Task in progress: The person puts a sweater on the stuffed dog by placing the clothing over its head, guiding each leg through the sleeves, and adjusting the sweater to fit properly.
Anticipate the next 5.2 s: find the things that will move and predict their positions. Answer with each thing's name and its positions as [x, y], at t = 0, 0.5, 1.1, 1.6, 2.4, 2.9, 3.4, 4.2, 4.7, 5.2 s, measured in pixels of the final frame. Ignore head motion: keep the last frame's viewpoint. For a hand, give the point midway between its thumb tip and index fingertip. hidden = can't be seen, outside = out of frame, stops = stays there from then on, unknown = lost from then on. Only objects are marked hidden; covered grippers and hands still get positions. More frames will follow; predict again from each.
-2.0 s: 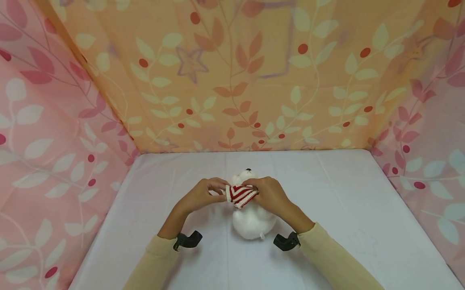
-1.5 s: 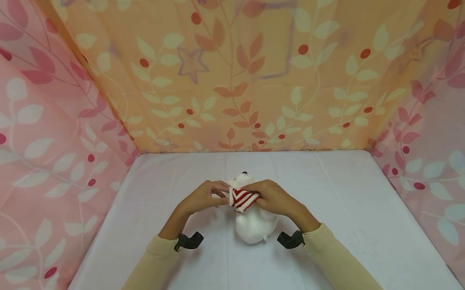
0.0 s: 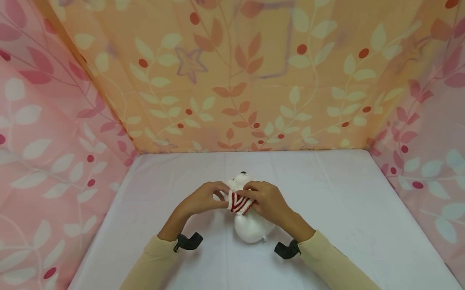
white stuffed dog: [249, 211] [244, 209] [242, 208] [241, 208] [239, 211] [239, 211] [241, 211] [237, 210] stops
red and white striped sweater: [240, 202] [241, 207] [241, 207] [242, 204] [243, 199] [248, 195] [257, 200] [252, 199] [249, 199] [248, 199]
left hand: [229, 202] [225, 198] [223, 196] [228, 198] [247, 201] [247, 196] [251, 210] [245, 213] [249, 200] [242, 198]
right hand: [242, 197] [247, 204] [252, 206] [248, 204] [248, 201] [247, 200] [255, 200] [260, 198] [255, 199] [247, 209]

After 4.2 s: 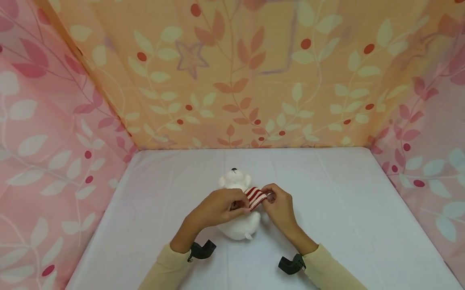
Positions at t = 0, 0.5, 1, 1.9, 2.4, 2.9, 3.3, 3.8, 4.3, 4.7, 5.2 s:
red and white striped sweater: [254, 197] [251, 197] [249, 198] [253, 195] [250, 193] [245, 196] stops
left hand: [247, 211] [251, 198] [243, 196] [249, 202] [247, 198] [242, 191] [242, 192] [243, 193] [244, 195] [241, 197] [238, 197]
right hand: [261, 196] [256, 198] [249, 207] [260, 198] [255, 195] [249, 206] [263, 189] [260, 190] [258, 191] [259, 191] [257, 188]

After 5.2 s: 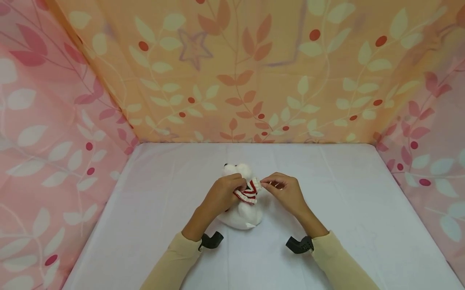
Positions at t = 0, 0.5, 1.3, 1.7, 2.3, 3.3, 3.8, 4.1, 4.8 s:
red and white striped sweater: [248, 192] [248, 193] [247, 195] [246, 195] [241, 195] [240, 195] [239, 193] [237, 188] [243, 187]
left hand: [240, 193] [244, 196] [246, 197] [245, 199] [231, 201] [239, 191] [234, 184] [226, 177] [236, 188]
right hand: [260, 184] [258, 187] [255, 193] [253, 192] [256, 187] [252, 198] [255, 198] [258, 196] [261, 193]

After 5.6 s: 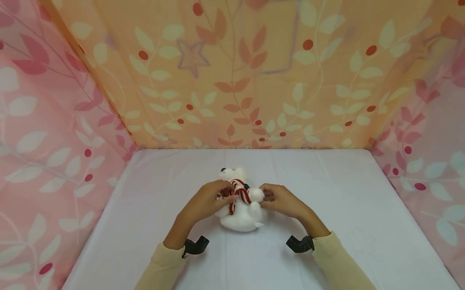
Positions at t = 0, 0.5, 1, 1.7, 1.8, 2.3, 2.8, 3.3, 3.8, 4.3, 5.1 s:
left hand: [233, 197] [215, 198] [220, 204] [231, 213] [232, 213] [221, 215] [214, 216] [225, 192] [230, 193] [230, 186] [228, 192]
right hand: [256, 202] [257, 206] [261, 205] [263, 208] [261, 208] [271, 214] [274, 216] [266, 193] [255, 187] [258, 186] [259, 196]

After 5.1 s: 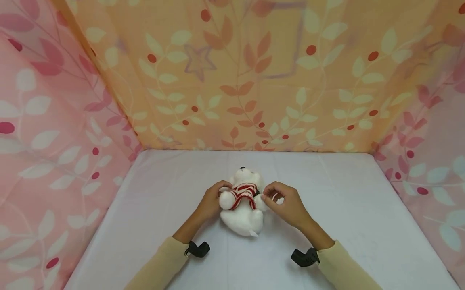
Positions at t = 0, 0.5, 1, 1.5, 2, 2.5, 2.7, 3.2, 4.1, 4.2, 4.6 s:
white stuffed dog: [243, 202] [245, 203] [245, 202] [243, 202] [242, 202] [243, 199] [246, 186] [251, 186] [250, 201] stops
red and white striped sweater: [244, 194] [247, 195] [247, 195] [246, 194] [245, 193] [244, 194] [245, 195] [250, 202] hidden hidden hidden
left hand: [231, 192] [232, 194] [234, 194] [234, 194] [232, 194] [233, 191] [235, 181] [240, 183] [235, 200] stops
right hand: [262, 196] [263, 203] [260, 203] [257, 202] [262, 203] [254, 194] [255, 185] [261, 187] [254, 197] [252, 197] [251, 200]

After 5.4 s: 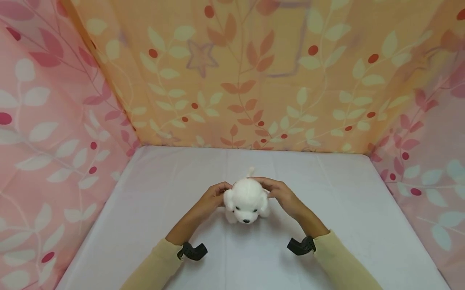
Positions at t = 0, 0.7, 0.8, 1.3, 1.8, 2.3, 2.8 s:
red and white striped sweater: hidden [235, 184] [236, 185] [244, 184] [247, 185] [249, 184] [250, 181]
right hand: [255, 188] [237, 190] [237, 192] [256, 190] [257, 196] [261, 203] [262, 200]

